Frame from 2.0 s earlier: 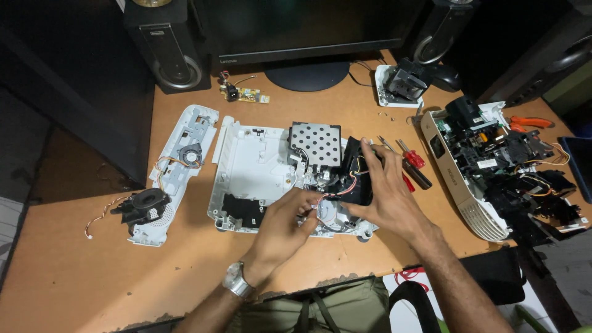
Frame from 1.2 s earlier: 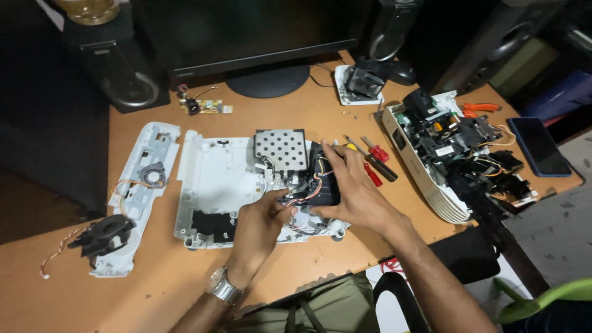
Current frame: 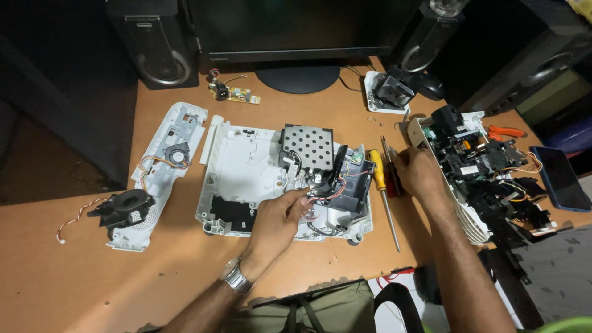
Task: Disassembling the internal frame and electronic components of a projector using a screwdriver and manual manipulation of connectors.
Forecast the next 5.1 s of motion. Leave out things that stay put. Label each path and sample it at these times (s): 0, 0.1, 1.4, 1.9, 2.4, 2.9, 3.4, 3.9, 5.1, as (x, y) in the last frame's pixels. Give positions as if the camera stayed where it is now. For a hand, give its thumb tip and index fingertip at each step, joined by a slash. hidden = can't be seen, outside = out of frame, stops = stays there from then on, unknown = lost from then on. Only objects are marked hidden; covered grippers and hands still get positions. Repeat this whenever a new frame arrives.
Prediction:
stubby red-handled screwdriver: (397, 157) (396, 155) (335, 187) (326, 189) (322, 194) (319, 185) hidden hidden (317, 188)
left hand: (302, 198)/(309, 190) (303, 199)/(310, 190) (302, 202)/(305, 194) (303, 201)/(309, 191) (300, 205)/(308, 198) (299, 204)/(306, 201) (300, 203)/(309, 199) (303, 201)/(310, 197) (296, 202)/(305, 202)
right hand: (396, 160)/(400, 159) (396, 159)/(399, 160) (328, 197)/(335, 171) (320, 195)/(320, 170) (316, 201)/(316, 183) (309, 192)/(324, 183) (307, 197)/(304, 192) (318, 196)/(307, 194) (316, 195)/(319, 185)

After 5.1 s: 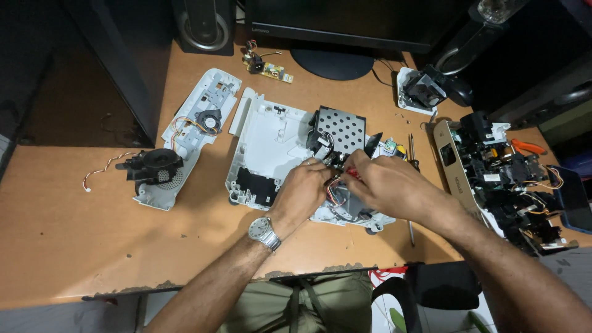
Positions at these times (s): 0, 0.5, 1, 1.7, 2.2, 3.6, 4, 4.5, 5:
stubby red-handled screwdriver: (352, 173) (341, 174) hidden hidden hidden hidden (352, 174) (356, 170) (361, 166)
right hand: (351, 179)/(352, 170) (346, 180)/(347, 174) (354, 181)/(338, 178) (342, 179)/(341, 178) (340, 181)/(342, 177) (344, 179)/(351, 177) (349, 185)/(354, 175) (347, 182)/(342, 180) (366, 169)/(354, 164)

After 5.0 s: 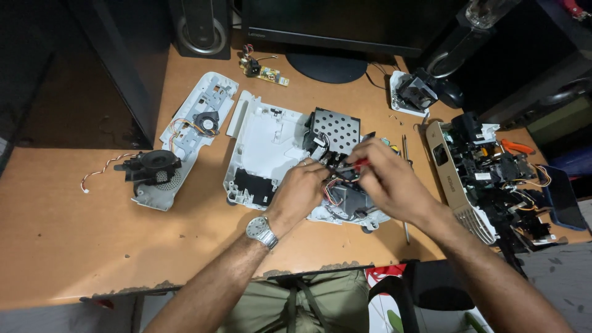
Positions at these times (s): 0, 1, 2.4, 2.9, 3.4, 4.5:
stubby red-handled screwdriver: (356, 165) hidden hidden (355, 159) (357, 168) (346, 173)
left hand: (321, 183)/(327, 184) (326, 182)/(329, 180) (326, 183)/(328, 180) (328, 183)/(334, 178) stops
right hand: (360, 168)/(349, 163) (333, 178)/(342, 180) (333, 174)/(342, 171) (350, 170)/(352, 149) (350, 175)/(356, 156) (348, 177)/(335, 165)

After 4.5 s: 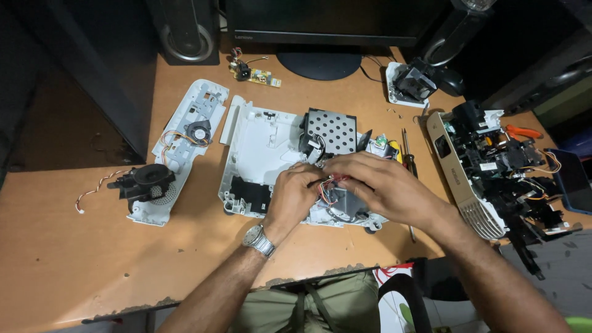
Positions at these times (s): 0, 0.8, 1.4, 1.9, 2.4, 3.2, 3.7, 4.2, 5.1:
stubby red-handled screwdriver: (339, 177) (336, 176) (345, 171) (347, 174) (341, 175) (377, 178) (444, 177) (438, 181) (429, 181)
left hand: (325, 183)/(332, 178) (324, 182)/(332, 178) (327, 181)/(333, 177) (326, 182)/(334, 177) (326, 183)/(333, 177) (329, 188)/(338, 177) (319, 191)/(341, 181) (328, 190)/(335, 188) (325, 181)/(317, 182)
right hand: (342, 180)/(327, 169) (343, 182)/(329, 177) (349, 174)/(341, 175) (352, 180)/(343, 175) (348, 187)/(341, 181) (364, 180)/(365, 172) (435, 177)/(441, 170) (431, 182)/(435, 181) (425, 183)/(426, 181)

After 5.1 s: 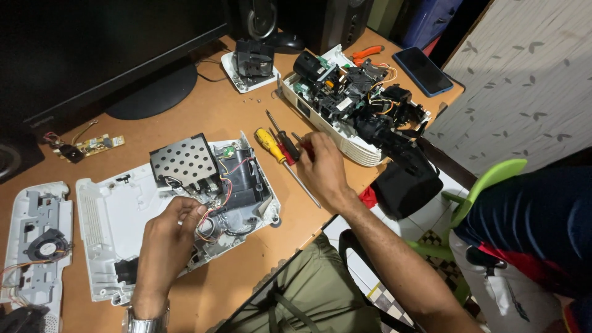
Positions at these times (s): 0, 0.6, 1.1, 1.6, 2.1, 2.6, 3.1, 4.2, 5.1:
left hand: (202, 209)/(200, 213) (187, 175)/(185, 178) (248, 105)/(249, 105) (254, 99)/(250, 99) (220, 112)/(204, 131) (167, 264)/(166, 262) (166, 236)/(178, 228) (202, 205)/(210, 204) (209, 200)/(217, 200)
right hand: (303, 150)/(303, 147) (306, 149)/(302, 144) (306, 150)/(303, 142) (308, 150)/(305, 143) (301, 149)/(303, 133) (234, 214)/(217, 146) (237, 216)/(219, 147) (251, 209)/(218, 157) (251, 205)/(214, 153)

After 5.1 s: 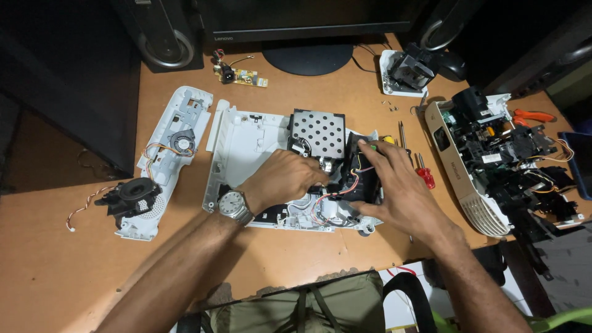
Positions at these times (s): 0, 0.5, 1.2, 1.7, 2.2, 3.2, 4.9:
black plastic housing with wires: (359, 175) (358, 174) (358, 173) (357, 173) (358, 173) (356, 174) (398, 98)
left hand: (322, 179)/(325, 182) (314, 183)/(328, 185) (316, 186)/(331, 182) (323, 191)/(333, 190) (314, 185)/(330, 182) (319, 181)/(327, 184) unknown
right hand: (358, 206)/(360, 143) (358, 205)/(359, 140) (358, 208)/(359, 144) (358, 207)/(359, 142) (357, 208)/(359, 142) (357, 210)/(360, 146) (418, 113)/(425, 91)

